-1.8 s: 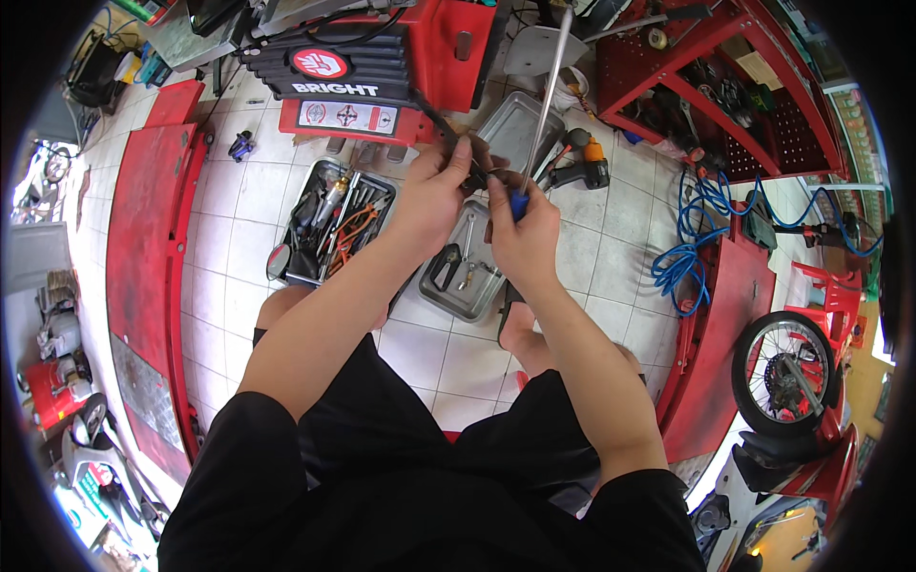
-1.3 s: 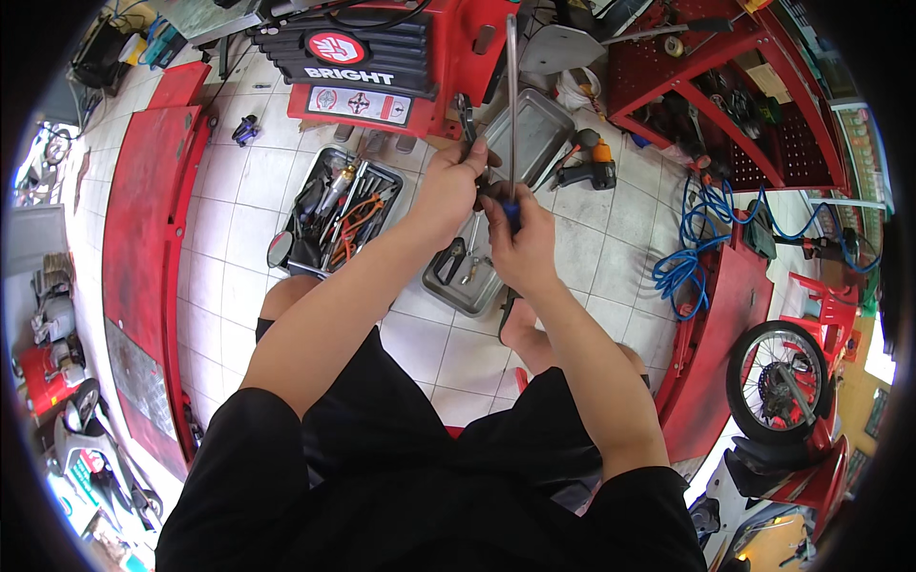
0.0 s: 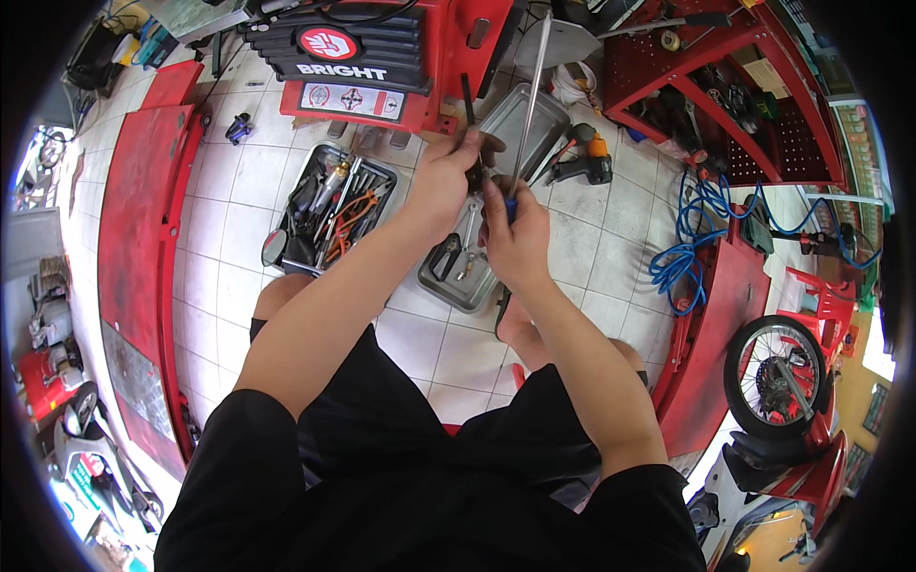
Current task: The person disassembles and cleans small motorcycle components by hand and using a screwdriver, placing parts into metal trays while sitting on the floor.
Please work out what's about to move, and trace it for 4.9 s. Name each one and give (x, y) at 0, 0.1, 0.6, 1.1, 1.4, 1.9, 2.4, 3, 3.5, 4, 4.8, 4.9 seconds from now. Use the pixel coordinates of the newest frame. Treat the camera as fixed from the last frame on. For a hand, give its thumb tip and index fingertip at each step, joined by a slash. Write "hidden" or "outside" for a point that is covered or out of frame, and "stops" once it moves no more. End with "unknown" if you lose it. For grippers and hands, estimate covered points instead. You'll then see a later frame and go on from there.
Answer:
blue-handled screwdriver: (528, 129) (524, 123) (495, 266) (514, 125) (524, 139) (506, 243) (472, 268) (473, 283) (475, 296) stops
black motorcycle lever: (471, 132) (447, 123) (392, 116) (439, 120) (437, 111) (432, 119) (435, 108) (442, 132) (447, 133) (438, 98) (465, 93) (463, 91)
silver combination wrench: (469, 229) (469, 229) (469, 229) (469, 229) (469, 229) (469, 229) (469, 229) (473, 220) (475, 213) (466, 194) (485, 192) (481, 190)
left hand: (471, 129)/(494, 144) (444, 113)/(469, 123) (382, 105)/(412, 104) (428, 107)/(447, 105) (428, 93)/(452, 105) (424, 108)/(444, 114) (429, 101)/(448, 109) (435, 129)/(456, 137) (443, 135)/(460, 141) (443, 108)/(462, 110) (464, 105)/(485, 118) (461, 104)/(483, 120)
right hand: (486, 189)/(489, 194) (488, 186)/(492, 190) (513, 236)/(523, 234) (511, 180)/(509, 174) (559, 209)/(563, 181) (522, 228)/(528, 235) (466, 296)/(483, 294) (465, 237)/(470, 235) (471, 222)/(479, 219) (469, 218)/(458, 210) stops

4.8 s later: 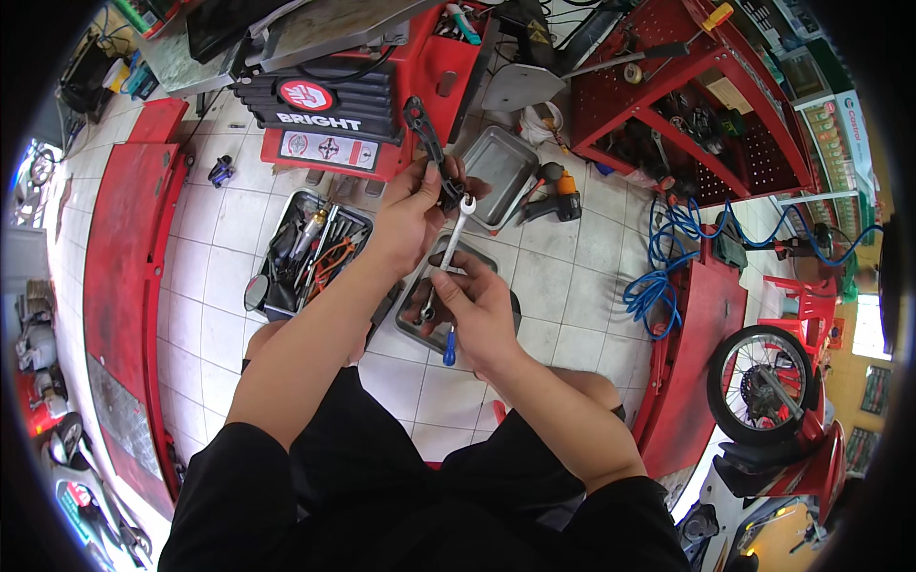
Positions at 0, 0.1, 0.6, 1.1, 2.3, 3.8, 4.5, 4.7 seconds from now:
black motorcycle lever: (434, 150) (432, 148) (431, 148) (439, 148) (405, 154) (429, 194) (435, 184) (414, 157)
silver combination wrench: (452, 246) (448, 245) (445, 248) (455, 249) (439, 237) (466, 239) (472, 232) (479, 231)
left hand: (433, 162)/(453, 173) (430, 161)/(451, 175) (429, 162)/(450, 174) (432, 161)/(455, 174) (386, 152)/(416, 165) (463, 202)/(475, 162) (431, 162)/(441, 174) (404, 152)/(417, 156)
right hand: (438, 271)/(432, 262) (437, 270)/(430, 263) (432, 276)/(426, 276) (443, 270)/(436, 265) (427, 254)/(422, 239) (456, 248)/(437, 242) (493, 243)/(488, 228) (477, 242)/(471, 246)

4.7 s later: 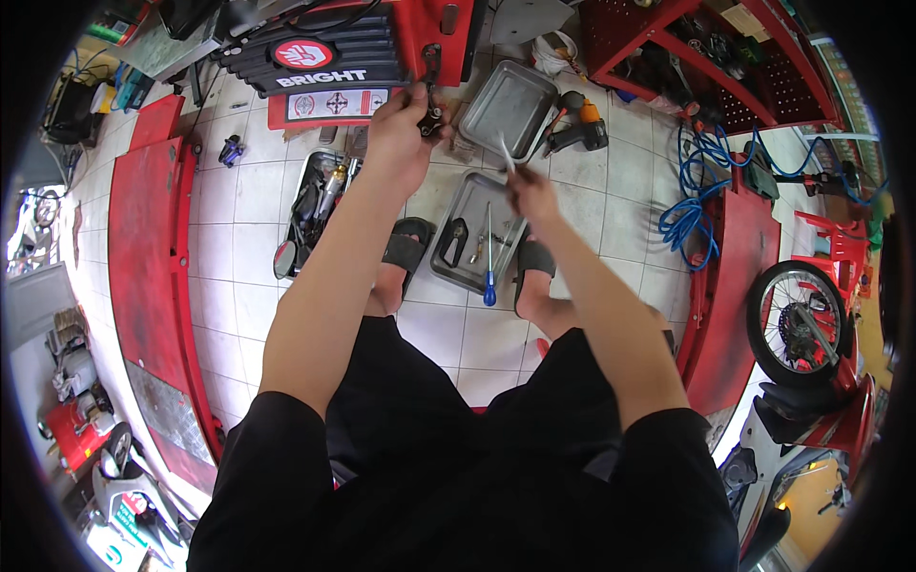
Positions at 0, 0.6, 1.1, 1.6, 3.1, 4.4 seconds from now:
black motorcycle lever: (431, 92) (434, 78) (442, 82) (508, 111) (482, 101) (485, 103)
silver combination wrench: (510, 163) hidden hidden (477, 235) stops
left hand: (419, 87)/(434, 90) (426, 81)/(437, 81) (436, 88)/(449, 79) (508, 136)/(517, 122) (491, 133)/(490, 110) (498, 136)/(499, 117)
right hand: (509, 175)/(503, 180) (473, 253)/(469, 254) (478, 235)/(473, 238) (525, 150)/(526, 170) (509, 143)/(516, 158) (518, 153)/(516, 139)

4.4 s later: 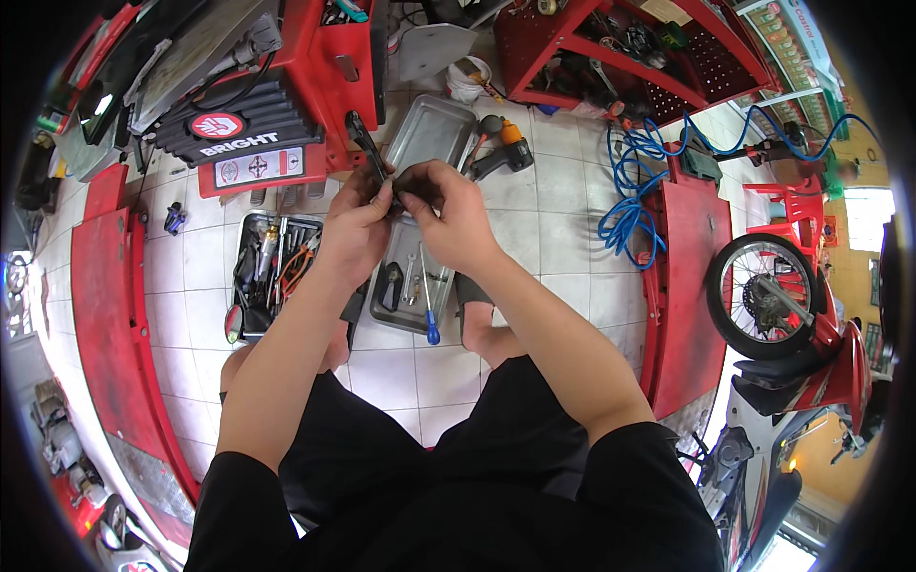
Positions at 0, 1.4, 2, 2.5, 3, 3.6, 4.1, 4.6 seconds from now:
black motorcycle lever: (372, 154) (360, 166) (384, 163) (427, 164) (437, 206) (443, 239) hidden hidden
small black lever bracket: hidden hidden (391, 205) (400, 194) (360, 177) (351, 162) hidden hidden
left hand: (387, 185)/(389, 165) (369, 174)/(374, 165) (389, 176)/(395, 168) (412, 190)/(413, 177) (371, 172)/(373, 161) (364, 157)/(361, 140) (328, 145)/(329, 132) (331, 140)/(330, 133)
right hand: (410, 198)/(406, 184) (429, 245)/(435, 239) (418, 170)/(410, 192) (428, 151)/(424, 178) (429, 214)/(445, 222) (431, 223)/(431, 225) (446, 280)/(434, 285) (426, 277)/(418, 280)

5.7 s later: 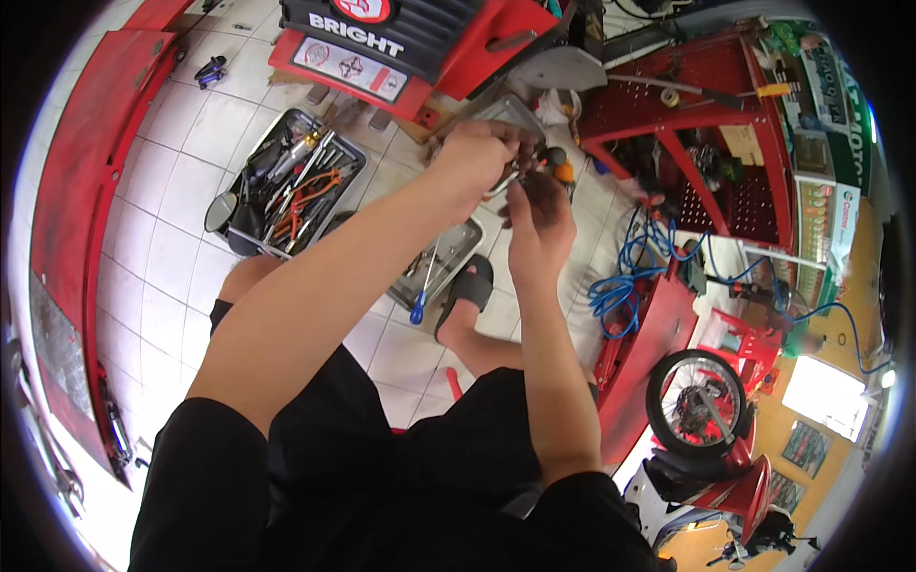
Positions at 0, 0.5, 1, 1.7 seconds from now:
small black lever bracket: (521, 162) (507, 169) (516, 173) (517, 196)
left hand: (512, 139)/(530, 139) (514, 146)/(529, 131) (517, 167)/(531, 137) (462, 119)/(468, 111)
right hand: (515, 186)/(527, 176) (509, 184)/(530, 159) (503, 190)/(518, 166) (506, 187)/(505, 193)

